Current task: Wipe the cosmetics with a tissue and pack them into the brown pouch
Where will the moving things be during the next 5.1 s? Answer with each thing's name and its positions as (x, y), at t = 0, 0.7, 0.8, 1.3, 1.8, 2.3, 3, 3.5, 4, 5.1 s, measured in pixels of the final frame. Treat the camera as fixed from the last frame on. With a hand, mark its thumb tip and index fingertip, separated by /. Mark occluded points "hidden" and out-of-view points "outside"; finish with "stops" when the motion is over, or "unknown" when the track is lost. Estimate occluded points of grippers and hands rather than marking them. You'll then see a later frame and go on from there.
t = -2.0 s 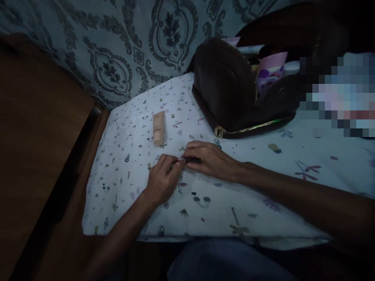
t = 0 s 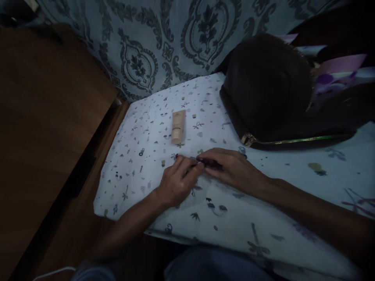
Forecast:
left hand: (198, 170)/(204, 165) (180, 158)/(183, 156) (178, 157)/(181, 155) (179, 156)/(181, 155) (197, 168)/(201, 163) (185, 161)/(188, 158) (180, 157)/(182, 155) (189, 163)/(193, 160) (179, 154)/(182, 153) (192, 160)/(194, 163)

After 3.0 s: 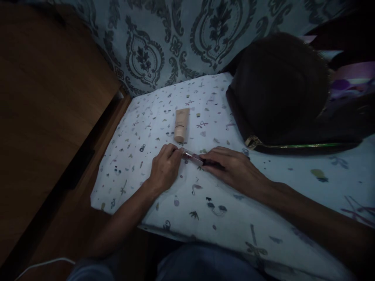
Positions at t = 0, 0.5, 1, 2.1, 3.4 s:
left hand: (183, 154)/(185, 153) (192, 161)/(196, 158) (182, 152)/(184, 151) (196, 159)/(197, 161) (201, 160)/(202, 162)

